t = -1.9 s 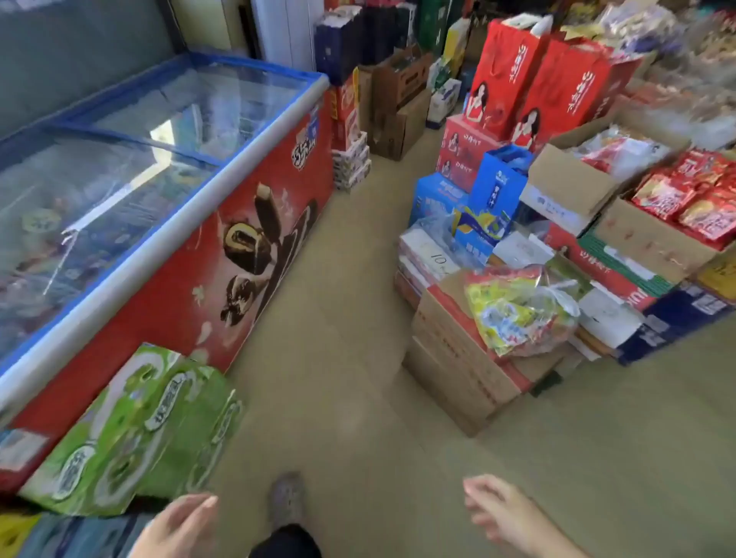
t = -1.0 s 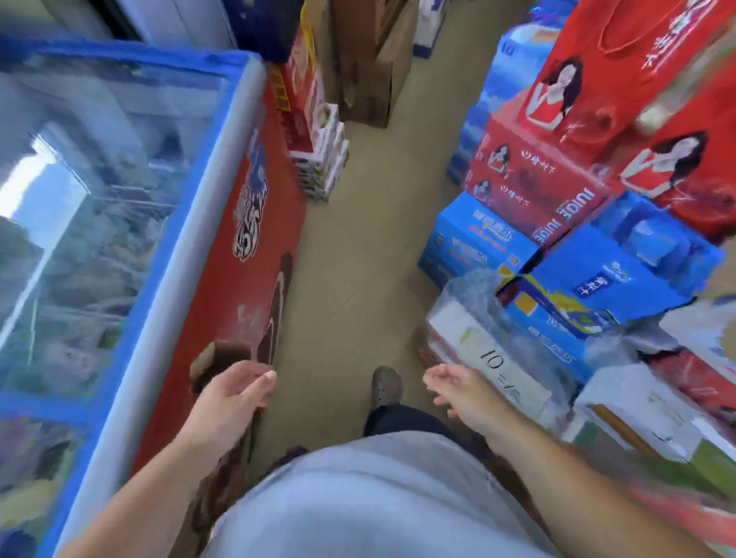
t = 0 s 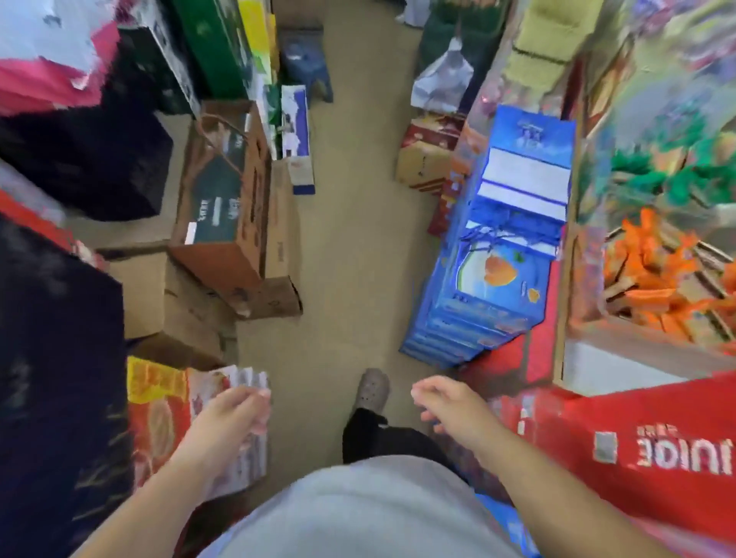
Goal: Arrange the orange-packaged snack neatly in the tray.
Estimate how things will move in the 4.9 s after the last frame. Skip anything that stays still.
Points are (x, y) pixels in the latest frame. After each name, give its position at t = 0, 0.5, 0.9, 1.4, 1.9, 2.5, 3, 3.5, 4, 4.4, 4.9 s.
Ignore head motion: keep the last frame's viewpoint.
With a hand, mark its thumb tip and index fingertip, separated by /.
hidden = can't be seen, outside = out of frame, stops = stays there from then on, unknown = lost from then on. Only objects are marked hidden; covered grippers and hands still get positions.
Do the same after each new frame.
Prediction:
orange cracker packet with red logo: hidden hidden (657, 228) (657, 228) (657, 228) (663, 229) (637, 221) hidden hidden hidden hidden
left hand: (265, 396)/(270, 411) (422, 178)/(425, 182) (555, 139)/(542, 153) (594, 209)/(600, 215) (599, 221)/(598, 221) (590, 217)/(603, 217) (617, 214)/(615, 221) (592, 260)/(613, 256) (587, 261)/(618, 262) (600, 255)/(617, 264) (608, 257)/(619, 264)
right hand: (413, 392)/(411, 397) (513, 217)/(513, 227) (594, 219)/(593, 224) (607, 252)/(606, 266) (629, 259)/(627, 278) (594, 243)/(603, 234) (614, 251)/(618, 268) (624, 284)/(641, 273) (634, 285)/(647, 277) (603, 260)/(596, 262) (595, 260)/(577, 267)

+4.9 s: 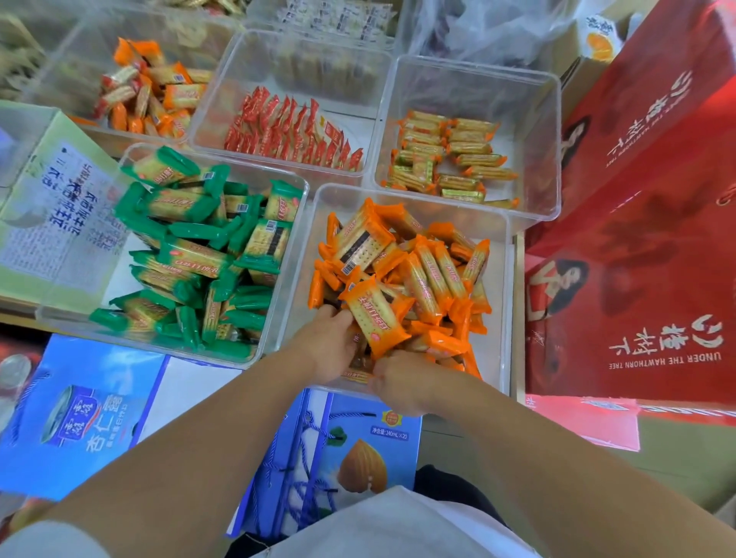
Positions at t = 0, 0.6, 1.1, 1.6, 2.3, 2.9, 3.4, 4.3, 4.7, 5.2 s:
left hand: (356, 339)/(355, 317) (361, 351)/(369, 319) (342, 357)/(361, 341) (345, 362)/(356, 335) (361, 383)/(349, 374) (365, 402)/(337, 339) (371, 400)/(338, 356) (365, 378)/(342, 346) (363, 378)/(336, 341) (359, 382)/(335, 340)
right hand: (379, 372)/(386, 391) (361, 376)/(364, 372) (355, 368)/(338, 337) (344, 321)/(360, 343) (351, 335)/(342, 328) (377, 338)/(364, 302) (372, 338)/(381, 322) (329, 309)/(307, 294) (339, 305)/(316, 287) (321, 310)/(332, 290)

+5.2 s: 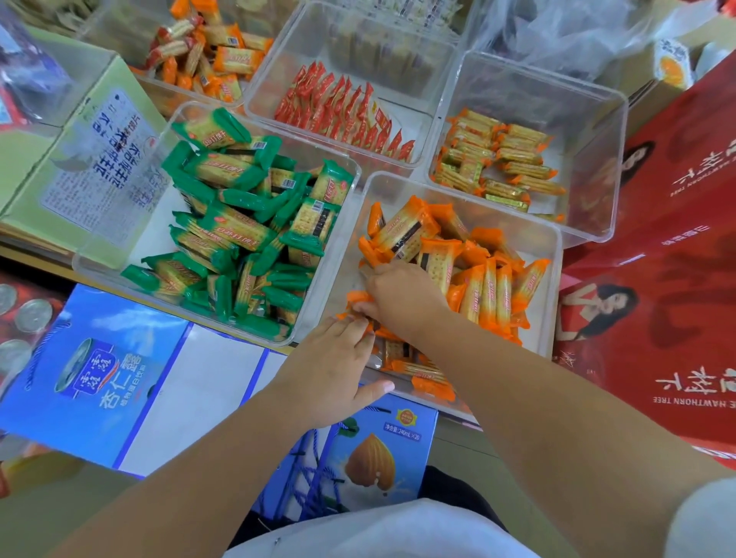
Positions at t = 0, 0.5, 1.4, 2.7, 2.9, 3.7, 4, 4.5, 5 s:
left hand: (393, 379)/(366, 332) (396, 382)/(363, 305) (403, 383)/(356, 323) (386, 326)/(366, 293) (386, 337)/(377, 292) (385, 333)/(374, 277) (384, 334)/(367, 280) (381, 335)/(364, 283) (379, 338)/(365, 292)
right hand: (357, 300)/(368, 281) (378, 339)/(378, 307) (386, 298)/(401, 283) (401, 281)/(422, 277) (386, 282)/(397, 263) (381, 275)/(371, 262) (398, 262)/(383, 249) (391, 247)/(361, 231) (406, 270)/(382, 244)

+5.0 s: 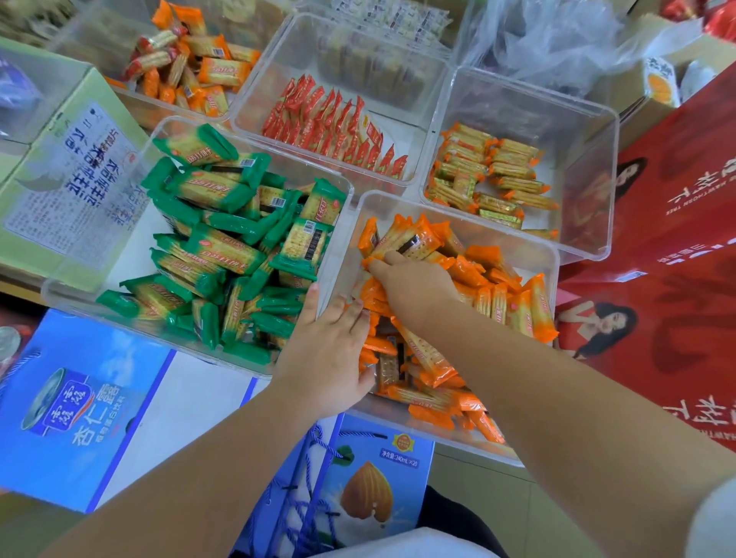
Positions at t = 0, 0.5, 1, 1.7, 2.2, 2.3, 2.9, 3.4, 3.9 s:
left hand: (375, 364)/(359, 314) (373, 364)/(360, 315) (381, 358)/(370, 294) (382, 303)/(396, 279) (359, 283)/(364, 286) (359, 293)/(361, 285) (370, 359)/(370, 356) (339, 340)/(337, 343) (378, 316)/(374, 262)
right hand: (402, 290)/(376, 263) (397, 303)/(372, 271) (392, 275)/(398, 264) (434, 268)/(437, 263) (428, 275)/(431, 275) (419, 276)/(424, 276) (373, 260)/(372, 255) (381, 269)/(374, 270) (388, 230)/(382, 234)

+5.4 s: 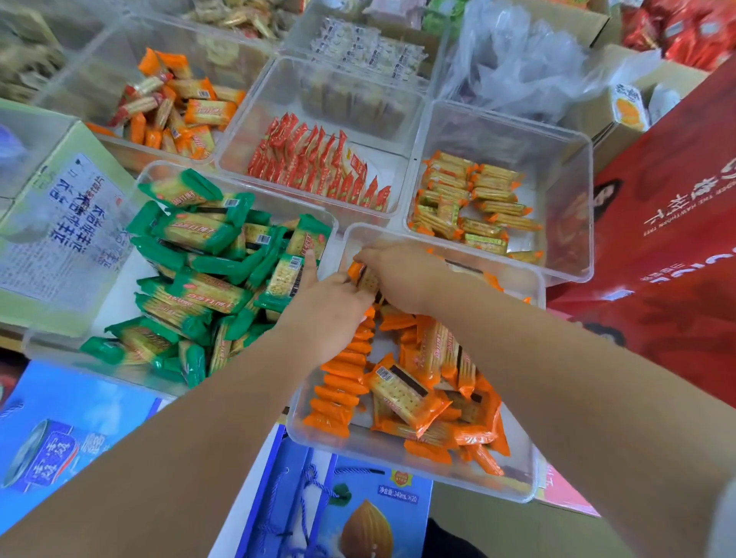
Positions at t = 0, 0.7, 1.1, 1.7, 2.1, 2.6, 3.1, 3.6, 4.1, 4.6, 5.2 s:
orange cracker packet with barcode: (405, 395) (405, 395) (405, 395) (405, 395) (405, 395) (405, 395) (405, 395) (393, 391) (387, 244) (359, 267) (366, 263)
left hand: (357, 308)/(365, 296) (365, 310)/(370, 303) (355, 321)/(364, 299) (359, 320)/(366, 288) (364, 326)/(369, 300) (367, 327)/(369, 298) (367, 327)/(371, 294) stops
right hand: (384, 279)/(360, 260) (384, 297)/(367, 259) (371, 284)/(368, 276) (367, 286)/(367, 272) (380, 285)/(370, 274) (368, 258)/(377, 267) (377, 287)/(371, 268) (416, 424)/(376, 396) (391, 250)/(401, 247) (375, 263)/(373, 269) (378, 266)/(380, 255)

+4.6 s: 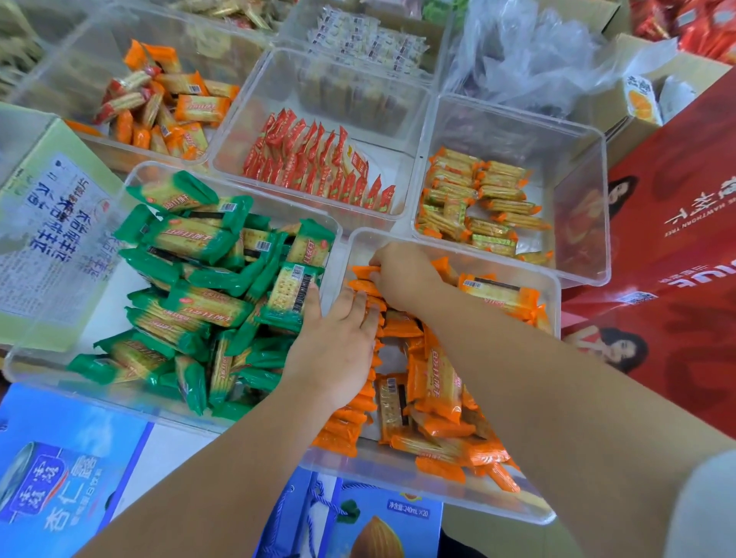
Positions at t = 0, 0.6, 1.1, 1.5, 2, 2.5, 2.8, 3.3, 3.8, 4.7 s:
orange cracker packet with red lettering: (440, 377) (440, 377) (440, 377) (440, 377) (440, 377) (440, 377) (440, 377) (440, 377) (451, 365) (428, 351)
small orange cracker packet: hidden hidden hidden hidden (406, 254) (369, 263) (368, 263) (374, 263) stops
left hand: (373, 333)/(374, 297) (378, 331)/(378, 292) (395, 298)/(390, 247) (393, 302)/(378, 282) (394, 299)/(382, 269) (382, 364)/(361, 312) (363, 399)/(340, 343) (358, 429)/(349, 394) (409, 432)/(397, 406) (403, 438)/(406, 385)
right hand: (381, 268)/(379, 274) (385, 271)/(387, 259) (405, 336)/(414, 310) (424, 311)/(419, 315) (427, 249)/(429, 273) (380, 255)/(391, 273) (379, 257)/(386, 277) (391, 429)/(390, 422) (461, 457)/(431, 436) (449, 460)/(439, 425)

